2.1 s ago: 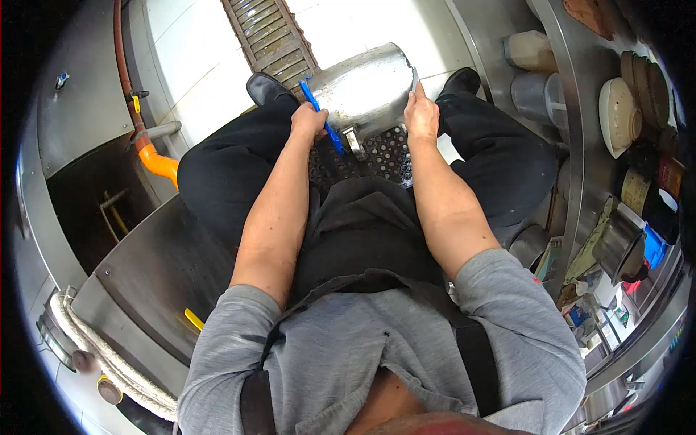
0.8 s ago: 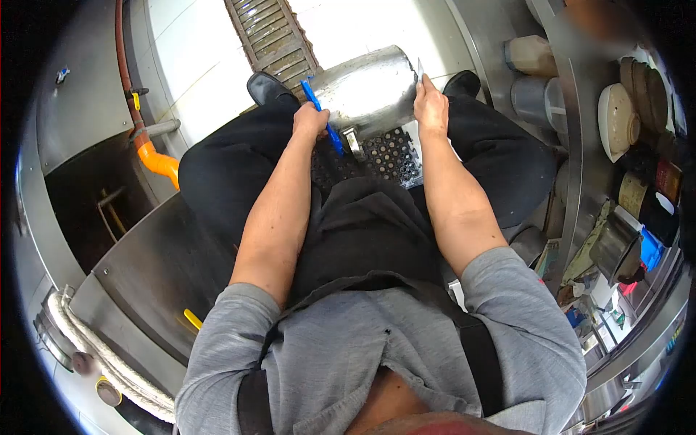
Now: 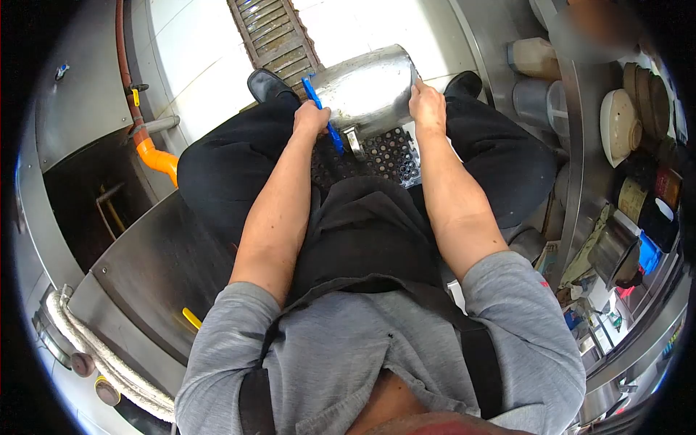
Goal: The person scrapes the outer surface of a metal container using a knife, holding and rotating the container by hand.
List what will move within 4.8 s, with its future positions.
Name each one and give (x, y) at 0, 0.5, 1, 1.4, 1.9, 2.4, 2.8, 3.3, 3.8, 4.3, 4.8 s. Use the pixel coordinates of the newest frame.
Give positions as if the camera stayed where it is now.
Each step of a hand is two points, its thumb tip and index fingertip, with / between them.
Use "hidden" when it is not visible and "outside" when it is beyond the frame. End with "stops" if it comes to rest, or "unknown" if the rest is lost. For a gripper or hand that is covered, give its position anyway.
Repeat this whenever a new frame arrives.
small knife: (416, 76) (416, 73) (415, 76) (423, 72) (418, 71) (418, 68) (416, 75) (415, 70) (423, 78) (432, 90) (422, 94)
left hand: (327, 111)/(321, 114) (328, 111)/(321, 114) (328, 110)/(321, 115) (327, 110)/(321, 114) (327, 110)/(321, 114) (327, 111)/(322, 115) (326, 109)/(321, 113) (327, 110)/(321, 114) (328, 112)/(319, 107) (331, 125)/(322, 121) (335, 123)/(321, 116)
right hand: (415, 87)/(416, 85) (417, 84)/(417, 80) (416, 84)/(416, 81) (424, 82)/(426, 78) (423, 80)/(424, 80) (422, 82)/(426, 77) (418, 85)/(421, 80) (417, 76)/(418, 74) (425, 85)/(429, 84) (434, 93)/(438, 90) (426, 104)/(427, 99)

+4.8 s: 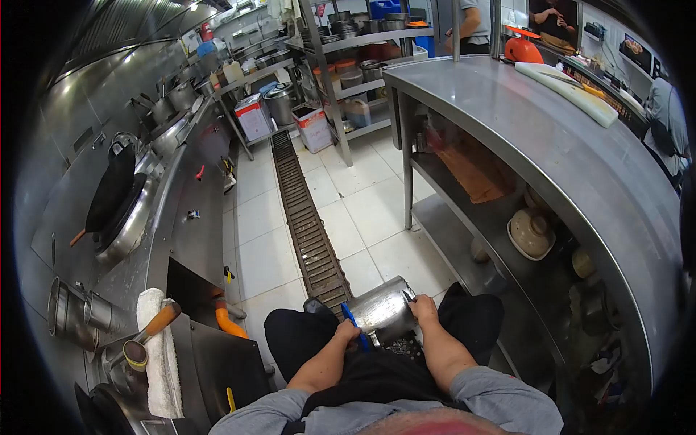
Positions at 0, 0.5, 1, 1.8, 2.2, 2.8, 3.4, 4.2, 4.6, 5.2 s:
small knife: (409, 298) (407, 300) (408, 302) (405, 303) (397, 294) (392, 294) (392, 294) (423, 272) (424, 281) (419, 285)
left hand: (361, 329)/(352, 325) (358, 329)/(352, 326) (360, 330)/(354, 330) (349, 310)/(343, 308) (356, 304)/(349, 301) (359, 303)/(354, 301) (360, 303)/(355, 300) (357, 306)/(351, 303) (353, 306)/(349, 304) (148, 306)/(98, 259)
right hand: (412, 303)/(414, 301) (412, 304)/(413, 302) (412, 307)/(414, 303) (406, 307)/(410, 303) (401, 299)/(404, 297) (395, 299)/(399, 296) (395, 298)/(399, 296) (426, 279)/(430, 272) (429, 289)/(431, 283) (424, 293)/(425, 291)

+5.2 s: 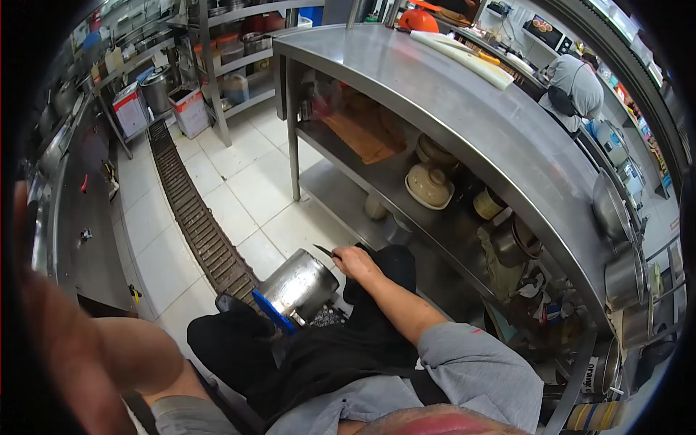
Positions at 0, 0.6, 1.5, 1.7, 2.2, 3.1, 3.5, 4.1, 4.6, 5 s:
small knife: (328, 253) (335, 253) (331, 253) (330, 254) (331, 252) (321, 259) (315, 285) (313, 293) (316, 286) (303, 297)
right hand: (336, 260)/(336, 257) (341, 260)/(341, 259) (335, 260)/(334, 256) (336, 259)/(336, 254) (337, 258)/(337, 254) (327, 266)/(328, 261) (321, 288)/(321, 282) (320, 296)/(318, 289) (319, 293)/(317, 286) (311, 302)/(307, 297)

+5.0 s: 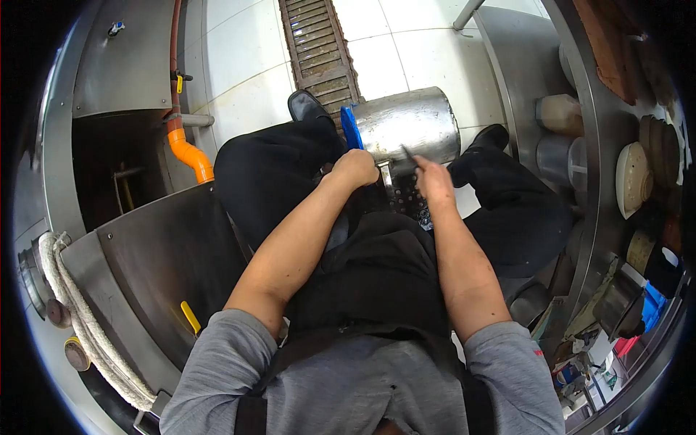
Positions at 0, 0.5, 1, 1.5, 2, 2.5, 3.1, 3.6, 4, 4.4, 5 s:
small knife: (411, 158) (399, 155) (393, 161) (395, 155) (402, 153) (394, 160) (395, 160) (396, 162) (404, 156) (392, 157) (394, 158)

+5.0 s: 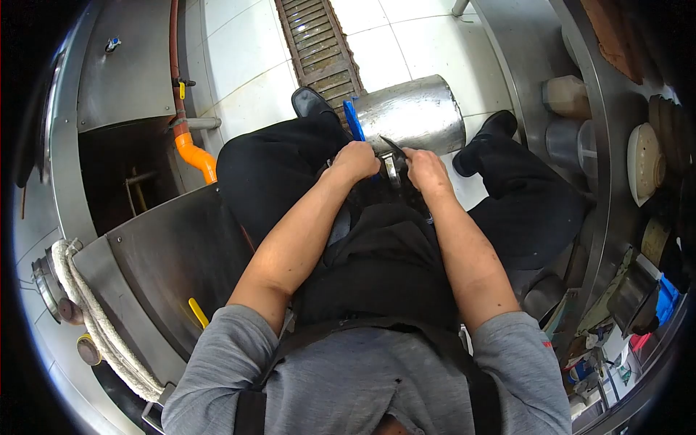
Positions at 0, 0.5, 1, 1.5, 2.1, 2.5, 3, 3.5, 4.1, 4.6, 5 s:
small knife: (396, 149) (408, 145) (413, 144) (438, 133) (423, 128) (418, 132) (428, 133) (416, 138) (420, 136) (421, 139) (430, 132)
left hand: (371, 161)/(365, 159) outside/(491, 421) outside (363, 157)/(356, 147) (382, 163)/(377, 153) stops
right hand: (412, 160)/(408, 151) (417, 154)/(416, 144) (422, 153)/(423, 142) (440, 145)/(444, 132) (427, 141)/(427, 127) (428, 141)/(427, 128) (430, 145)/(428, 131) (427, 148)/(427, 133) (429, 147)/(428, 132) (428, 148)/(425, 134) (433, 146)/(430, 130)

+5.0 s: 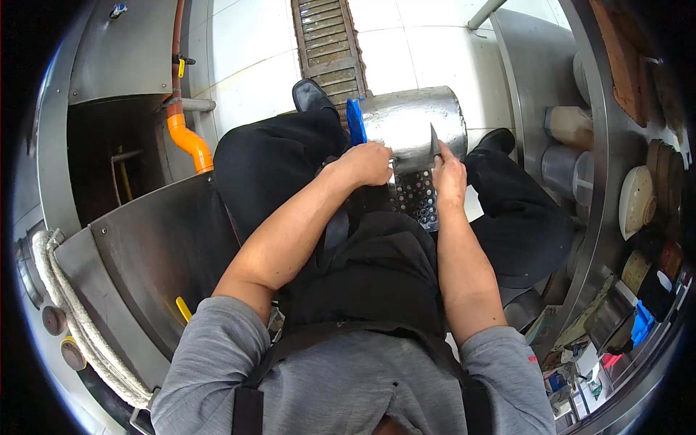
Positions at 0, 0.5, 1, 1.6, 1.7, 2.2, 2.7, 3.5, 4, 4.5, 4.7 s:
small knife: (435, 144) (424, 145) (437, 142) (441, 136) (453, 135) (439, 135) (454, 139) (454, 140) (440, 139) (453, 135) (431, 136)
right hand: (436, 158)/(436, 141) (431, 157)/(431, 140) (440, 154)/(444, 140) (448, 148)/(452, 134) (452, 147)/(458, 134) (447, 148)/(450, 136) (451, 152)/(456, 140) (452, 154)/(457, 141) (445, 155)/(449, 141) (450, 150)/(455, 137) (443, 148)/(445, 136)

